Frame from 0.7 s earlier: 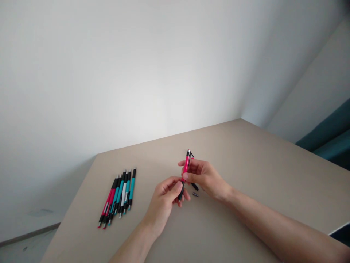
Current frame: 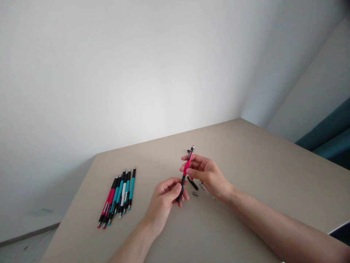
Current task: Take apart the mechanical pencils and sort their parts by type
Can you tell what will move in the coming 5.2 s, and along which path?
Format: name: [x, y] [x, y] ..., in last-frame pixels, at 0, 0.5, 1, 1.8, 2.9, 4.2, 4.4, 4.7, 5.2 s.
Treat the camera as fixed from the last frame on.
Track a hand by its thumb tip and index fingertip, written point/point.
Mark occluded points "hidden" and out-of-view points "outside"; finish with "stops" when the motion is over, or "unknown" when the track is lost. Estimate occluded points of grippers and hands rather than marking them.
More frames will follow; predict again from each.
pink upper pen barrel with black clip: [189, 161] [190, 158] [191, 158] [191, 158] [187, 165] [192, 163] [191, 163] [195, 157] [199, 154]
black pen grip section: [182, 189] [182, 188] [182, 186] [182, 187] [182, 191] [178, 193] [177, 195] [177, 195] [174, 194]
right hand: [186, 170]/[182, 159] [188, 166]/[185, 159] [188, 165]/[185, 158] [188, 166]/[186, 159] [186, 175]/[182, 165] [186, 168]/[185, 162] [186, 169]/[184, 163] [189, 162]/[189, 158] [193, 156]/[195, 156]

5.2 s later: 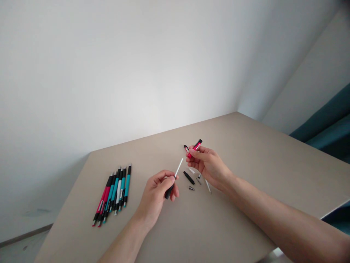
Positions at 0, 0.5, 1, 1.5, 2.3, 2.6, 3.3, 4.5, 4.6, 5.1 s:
pink upper pen barrel with black clip: [195, 148] [188, 160] [178, 185] [182, 188] [184, 194] [184, 197] [183, 198] [179, 194] stops
black pen grip section: [170, 190] [170, 184] [167, 183] [171, 189] [174, 192] [174, 191] [173, 192] [171, 191] stops
thin white pen refill: [178, 168] [170, 163] [175, 163] [196, 149] [187, 160] [185, 163] [184, 167] [186, 172] [195, 166] [198, 170]
left hand: [176, 176]/[179, 180] [172, 173]/[174, 173] [171, 172]/[174, 176] [177, 177]/[181, 179] [179, 180]/[185, 184] [179, 180]/[185, 182] [179, 179]/[186, 181] [179, 176]/[182, 185] stops
right hand: [189, 151]/[191, 151] [186, 158]/[185, 159] [174, 177]/[165, 171] [195, 142]/[194, 151] [186, 151]/[187, 159] [184, 155]/[184, 162] [179, 161]/[184, 169] [183, 173]/[188, 174] [193, 169]/[199, 172] [194, 169]/[200, 176]

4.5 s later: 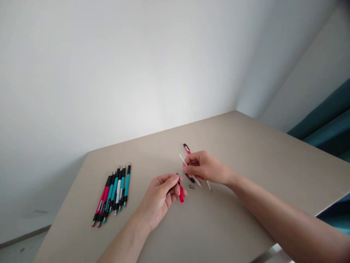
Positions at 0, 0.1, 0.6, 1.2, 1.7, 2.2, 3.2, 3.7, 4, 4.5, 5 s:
pink upper pen barrel with black clip: [180, 192] [180, 193] [180, 193] [181, 193] [180, 192] [180, 192] [181, 192] [181, 191] [179, 189] [179, 189] [170, 175]
black pen grip section: [172, 189] [171, 189] [172, 189] [172, 188] [172, 188] [171, 187] [173, 185] [173, 184] [176, 171] [176, 173] [182, 162]
thin white pen refill: [190, 170] [197, 165] [200, 168] [210, 176] stops
left hand: [180, 175]/[182, 183] [179, 175]/[182, 181] [179, 175]/[182, 181] [178, 174]/[183, 177] [178, 175]/[183, 178] [178, 173]/[181, 174] [176, 171]/[178, 184] [174, 170]/[179, 180] [172, 169]/[177, 180] [171, 168]/[178, 181] [169, 172]/[168, 163]
right hand: [184, 171]/[188, 173] [194, 168]/[200, 171] [195, 167]/[201, 175] [194, 153]/[201, 162] [194, 166]/[189, 166] [185, 168]/[183, 172] [180, 173]/[177, 174] [179, 172]/[178, 175] [182, 161]/[182, 165] [180, 165]/[179, 172] [184, 155]/[186, 165]

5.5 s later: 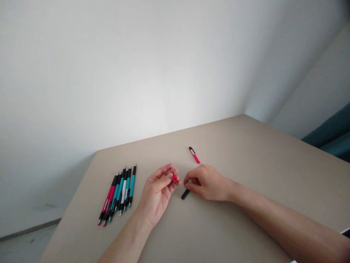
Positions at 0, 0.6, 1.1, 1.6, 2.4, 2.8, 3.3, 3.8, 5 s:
pink upper pen barrel with black clip: [174, 178] [181, 183] [184, 177] [185, 168] [187, 164] [195, 156] [195, 168] [197, 163] [195, 163]
left hand: [173, 173]/[172, 165] [184, 184]/[169, 153] [185, 177]/[177, 160] [182, 179]/[185, 176] [182, 181]/[186, 179] [185, 181]/[188, 177] [184, 178]/[183, 175] [184, 179]/[187, 175] [185, 178]/[185, 177]
right hand: [190, 184]/[186, 187] [182, 171]/[178, 170] [182, 173]/[177, 161] [186, 166]/[182, 156] [188, 161]/[186, 152] [192, 156]/[187, 152] [185, 176]/[188, 178] [193, 157]/[188, 163] [189, 163]/[190, 165]

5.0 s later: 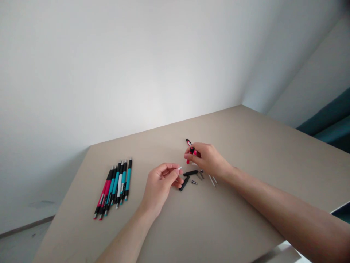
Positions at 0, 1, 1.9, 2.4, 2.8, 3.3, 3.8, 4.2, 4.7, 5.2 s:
pink upper pen barrel with black clip: [192, 154] [208, 137] [195, 159] [202, 150] [205, 144] [193, 161] [195, 159] [202, 143] [200, 147] [200, 148]
black pen grip section: [184, 183] [185, 177] [177, 166] [173, 166] [169, 165] [169, 170] [169, 174] [173, 172] [177, 172] [176, 172]
black pen grip section: [190, 173] [190, 173] [186, 163] [189, 151] [192, 142] [190, 168] [191, 158] [193, 149] [190, 156] [184, 166]
left hand: [181, 169]/[181, 169] [182, 181]/[184, 183] [175, 172]/[177, 161] [171, 170]/[173, 163] [167, 169]/[170, 162] [173, 171]/[174, 175] [173, 172]/[176, 175] [176, 173]/[179, 173] [180, 174]/[181, 173] [182, 174]/[182, 173]
right hand: [186, 154]/[186, 156] [199, 136]/[198, 144] [186, 164]/[184, 163] [191, 150]/[189, 150] [195, 144]/[190, 138] [184, 166]/[187, 166] [186, 163]/[189, 165] [192, 144]/[193, 148] [191, 148]/[190, 153] [185, 153]/[185, 164]

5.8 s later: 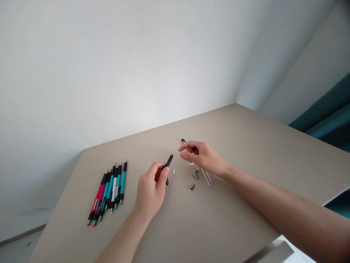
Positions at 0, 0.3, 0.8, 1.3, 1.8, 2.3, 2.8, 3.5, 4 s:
pink upper pen barrel with black clip: [195, 150] [192, 155] [192, 159] [196, 157] [198, 169] [198, 170] [197, 168] [198, 166] [197, 156]
black pen grip section: [167, 181] [169, 180] [171, 177] [180, 184] [181, 179] [185, 183] [185, 188] [181, 182] [181, 182]
black pen grip section: [168, 162] [176, 165] [180, 168] [183, 178] [184, 177] [181, 176] [181, 179] [185, 181] [185, 181]
metal cone pen tip: [192, 187] [192, 187] [192, 187] [192, 187] [192, 187] [192, 187] [192, 187] [193, 187] [178, 169]
left hand: [168, 169]/[169, 170] [172, 173]/[175, 170] [175, 178]/[178, 177] [179, 187]/[185, 182] [182, 182]/[188, 178] [181, 182]/[192, 183] [184, 192]/[192, 188] [192, 187]/[194, 187] [176, 172]/[178, 170]
right hand: [180, 156]/[181, 154] [179, 159]/[181, 165] [185, 167]/[187, 169] [192, 163]/[188, 165] [200, 181]/[192, 176] [199, 180]/[193, 178] [200, 180]/[191, 174] [200, 173]/[197, 175] [190, 162]/[191, 163]

